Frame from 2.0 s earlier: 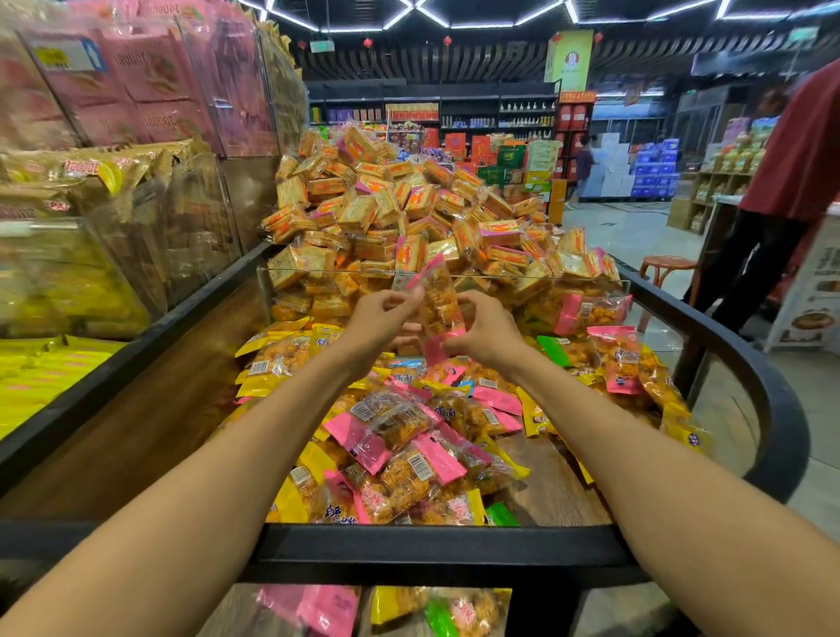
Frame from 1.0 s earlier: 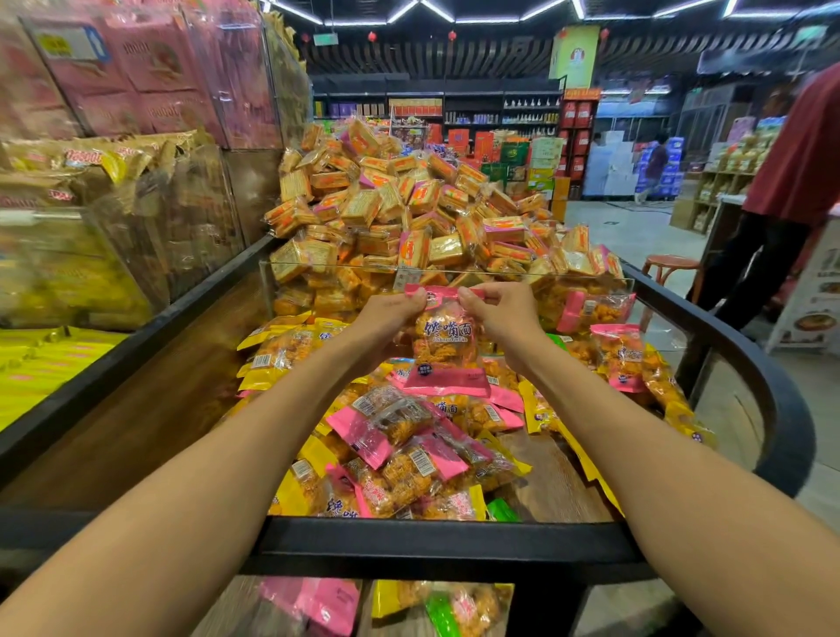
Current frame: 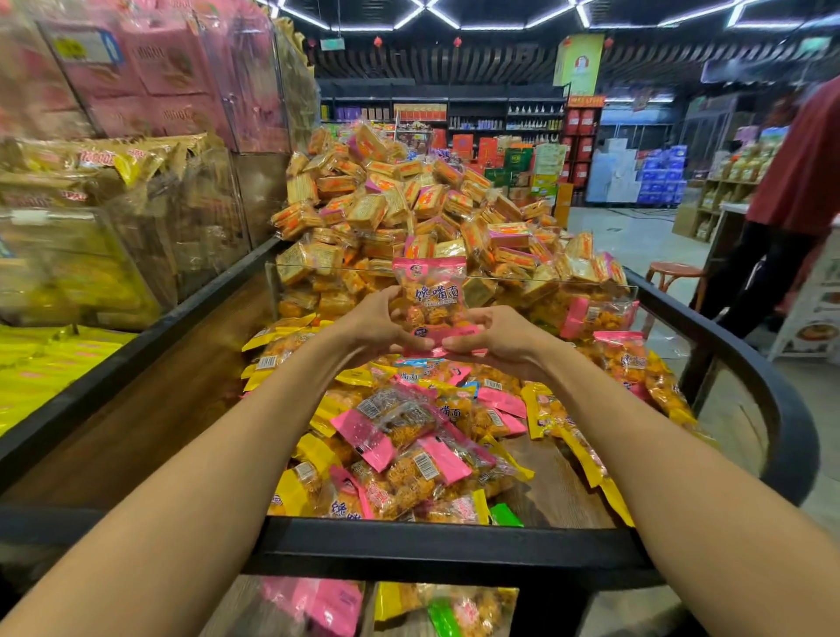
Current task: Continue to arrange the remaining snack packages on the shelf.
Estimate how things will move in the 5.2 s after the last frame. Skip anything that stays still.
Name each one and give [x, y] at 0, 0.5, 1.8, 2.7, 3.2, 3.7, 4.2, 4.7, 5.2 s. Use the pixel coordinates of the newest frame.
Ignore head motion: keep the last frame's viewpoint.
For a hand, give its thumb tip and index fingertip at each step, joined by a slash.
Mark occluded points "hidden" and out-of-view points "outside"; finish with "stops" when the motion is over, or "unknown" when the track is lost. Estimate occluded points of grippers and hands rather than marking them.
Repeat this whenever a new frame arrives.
pink-edged snack packet: [432, 305] [419, 305] [415, 384] stops
yellow-edged snack packet: hidden hidden [605, 445] [577, 403] [482, 311] [469, 340] [462, 343] [460, 349] [460, 350]
left hand: [431, 352]/[423, 299] [421, 319]/[398, 301] [556, 365]/[535, 382] [581, 417]/[561, 402] [476, 340]/[472, 338] [451, 303]/[456, 318] [446, 302]/[449, 314] stops
right hand: [445, 350]/[436, 333] [445, 346]/[441, 332] [659, 349]/[651, 348] [653, 359]/[646, 357] [500, 297]/[515, 327] [485, 294]/[503, 316] [478, 297]/[474, 316] [474, 300]/[467, 311] [474, 300]/[468, 310]

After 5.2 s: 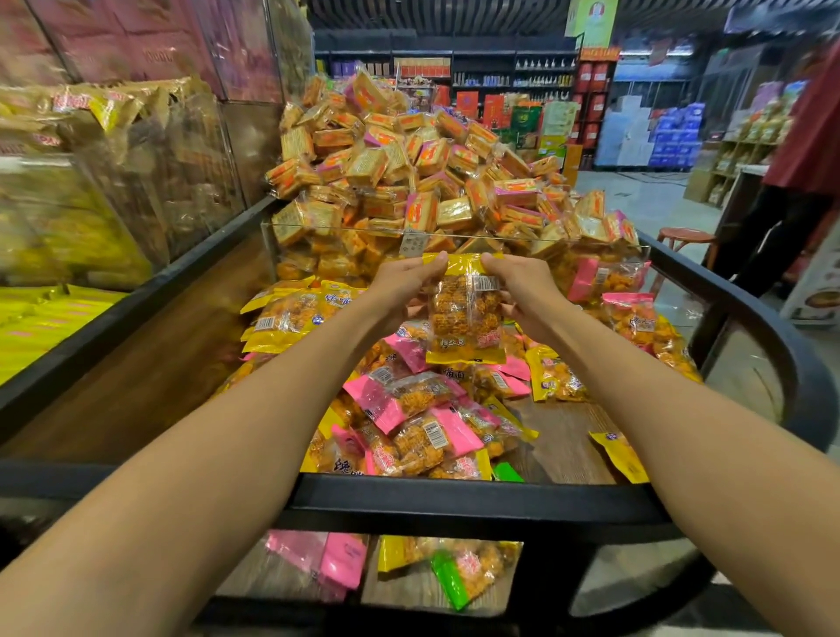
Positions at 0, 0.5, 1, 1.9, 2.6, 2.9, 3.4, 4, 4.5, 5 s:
yellow-edged snack packet: [465, 309] [461, 308] [428, 290] [461, 251] [473, 291] [462, 294] [433, 277] [454, 270] [413, 323] [410, 340]
left hand: [449, 256]/[452, 271] [448, 256]/[448, 269] [412, 238]/[412, 254] [459, 245]/[453, 260] [463, 239]/[458, 278] [444, 239]/[449, 260] [402, 223]/[413, 244] [442, 308]/[425, 278] [417, 317]/[397, 298] [403, 309]/[392, 302]
right hand: [480, 257]/[473, 267] [477, 257]/[472, 263] [425, 341]/[440, 297] [459, 302]/[469, 250] [485, 236]/[489, 256] [483, 241]/[485, 263] [444, 324]/[435, 292] [451, 304]/[461, 293] [478, 298]/[478, 279] [619, 283]/[620, 281]

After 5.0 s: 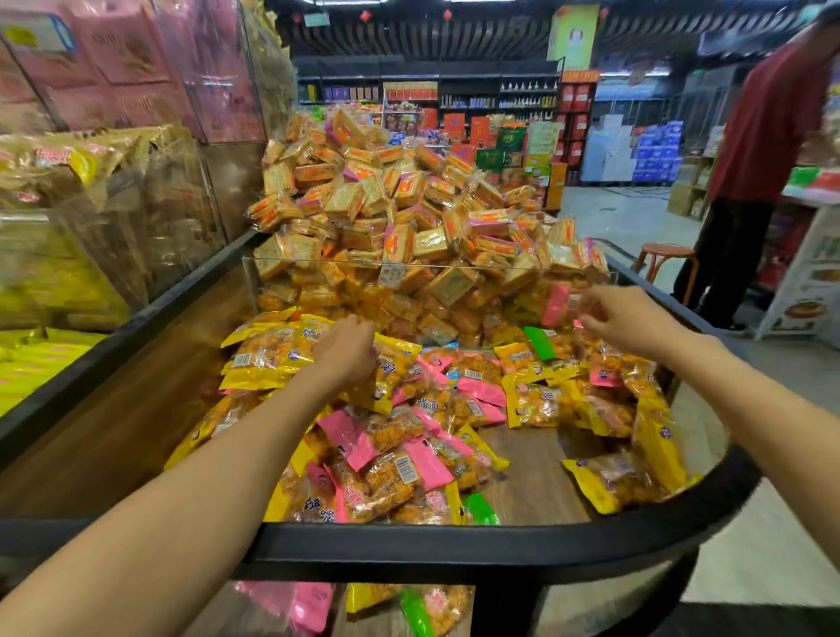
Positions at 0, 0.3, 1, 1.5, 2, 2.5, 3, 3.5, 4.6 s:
yellow-edged snack packet: [385, 372] [368, 375] stops
yellow-edged snack packet: [538, 401] [538, 401] [545, 429] [502, 356] [387, 349] [412, 352] [414, 354] [407, 351] [412, 296]
left hand: [376, 343]/[367, 335] [486, 353]/[472, 354] [568, 430]/[548, 422] [522, 358]/[499, 349] [403, 341]/[391, 338] [429, 331]/[415, 339] [391, 300]/[398, 317] [382, 295]/[388, 314] [402, 325]/[383, 303]
right hand: [580, 315]/[582, 312] [602, 338]/[602, 337] [610, 333]/[611, 329] [618, 342]/[618, 341] [459, 308]/[464, 314] [431, 304]/[427, 317] [427, 301]/[424, 315] [430, 293]/[421, 313] [414, 324]/[418, 309]

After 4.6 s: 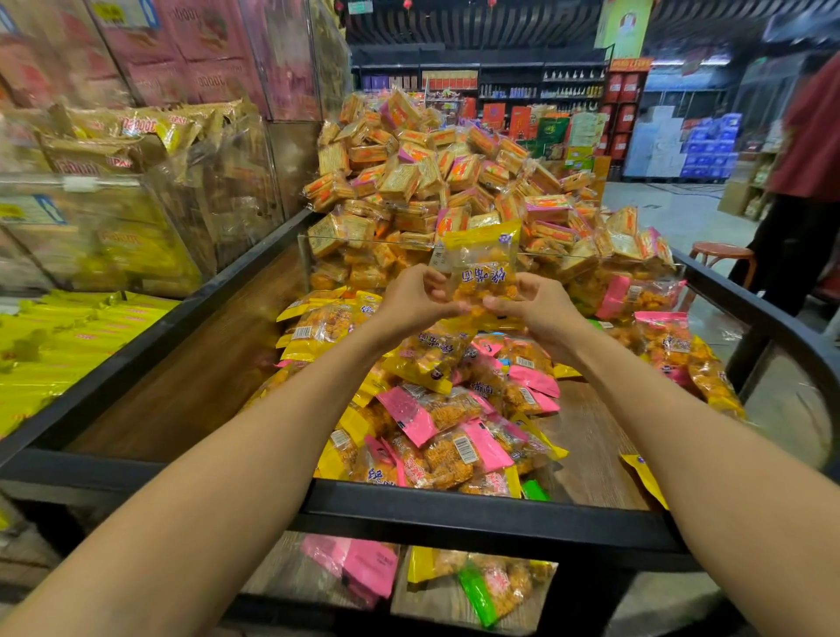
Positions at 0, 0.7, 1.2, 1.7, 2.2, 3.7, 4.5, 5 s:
yellow-edged snack packet: [479, 276] [475, 305] [471, 313] [471, 315] [462, 309] [402, 325] stops
left hand: [468, 305]/[447, 282] [467, 266]/[484, 293] [453, 262]/[461, 285] [458, 260]/[460, 286] [442, 254]/[445, 277] [402, 315]/[378, 293] [605, 374]/[574, 384] [703, 485]/[648, 471]
right hand: [481, 304]/[484, 289] [494, 261]/[492, 287] [492, 261]/[508, 291] [493, 261]/[498, 291] [472, 276]/[468, 295] [511, 309]/[510, 291] [744, 374]/[738, 374] [742, 372]/[731, 367]

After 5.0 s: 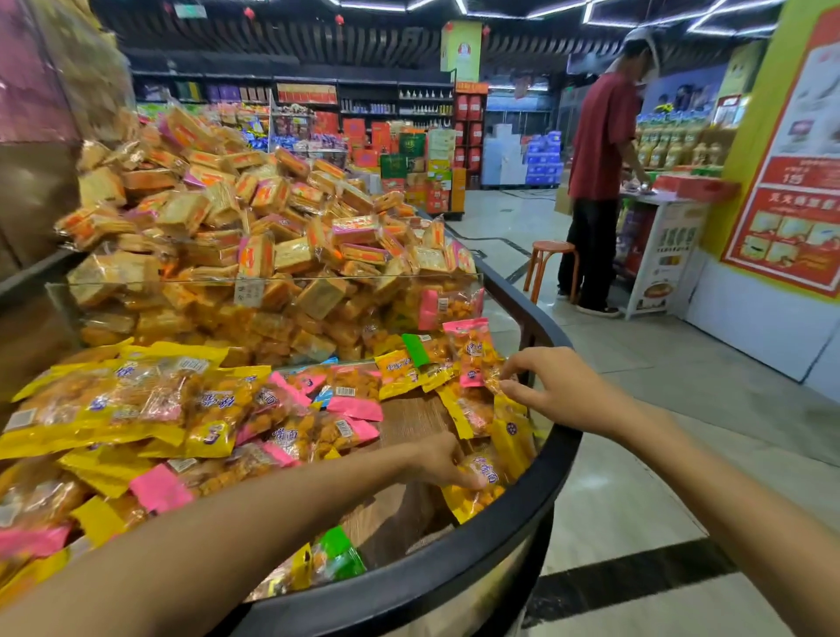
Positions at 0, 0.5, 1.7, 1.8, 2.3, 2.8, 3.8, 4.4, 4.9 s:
yellow-edged snack packet: [475, 483] [465, 484] [287, 342] [292, 346] [297, 360] [297, 365] [286, 314] [254, 325] [286, 337]
left hand: [489, 486]/[453, 481] [477, 495]/[457, 470] [259, 356]/[235, 336] [265, 362]/[241, 340] [218, 312]/[241, 327] [213, 310]/[228, 333] [223, 388]/[227, 342] [206, 285]/[236, 315] [225, 312]/[248, 330]
right hand: [493, 379]/[491, 374] [493, 371]/[489, 365] [267, 309]/[285, 330] [251, 313]/[276, 330] [257, 308]/[286, 328] [279, 311]/[259, 335] [242, 360]/[252, 342] [194, 383]/[233, 318] [268, 293]/[279, 312]

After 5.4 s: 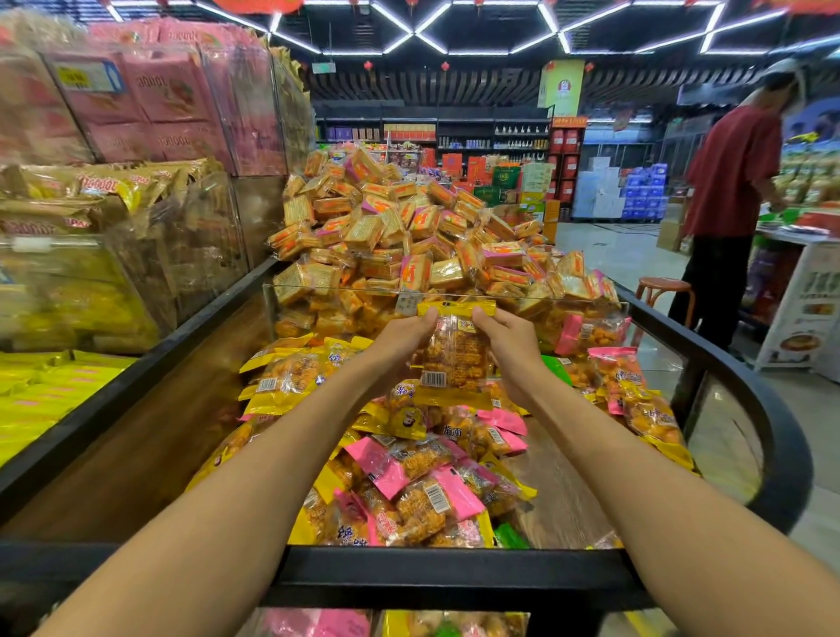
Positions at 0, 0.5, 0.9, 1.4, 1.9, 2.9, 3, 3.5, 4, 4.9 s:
yellow-edged snack packet: [454, 353] [453, 356] [437, 342] [443, 328] [438, 321] [352, 352] [357, 355] [350, 367] hidden hidden
yellow-edged snack packet: hidden hidden hidden hidden hidden hidden hidden [625, 435] [623, 434] [542, 399]
left hand: [438, 308]/[452, 330] [440, 297]/[447, 322] [417, 285]/[418, 308] [435, 317]/[434, 321] [430, 363]/[426, 315] [350, 335]/[326, 333] [351, 340]/[329, 339] [458, 344]/[443, 342] [615, 427]/[590, 434] [497, 389]/[524, 354]
right hand: [471, 307]/[460, 318] [476, 307]/[462, 322] [424, 337]/[438, 337] [438, 331]/[445, 326] [445, 364]/[446, 328] [471, 350]/[468, 340] [486, 346]/[478, 339] [632, 362]/[625, 359] [641, 357]/[638, 351] [614, 360]/[612, 362]

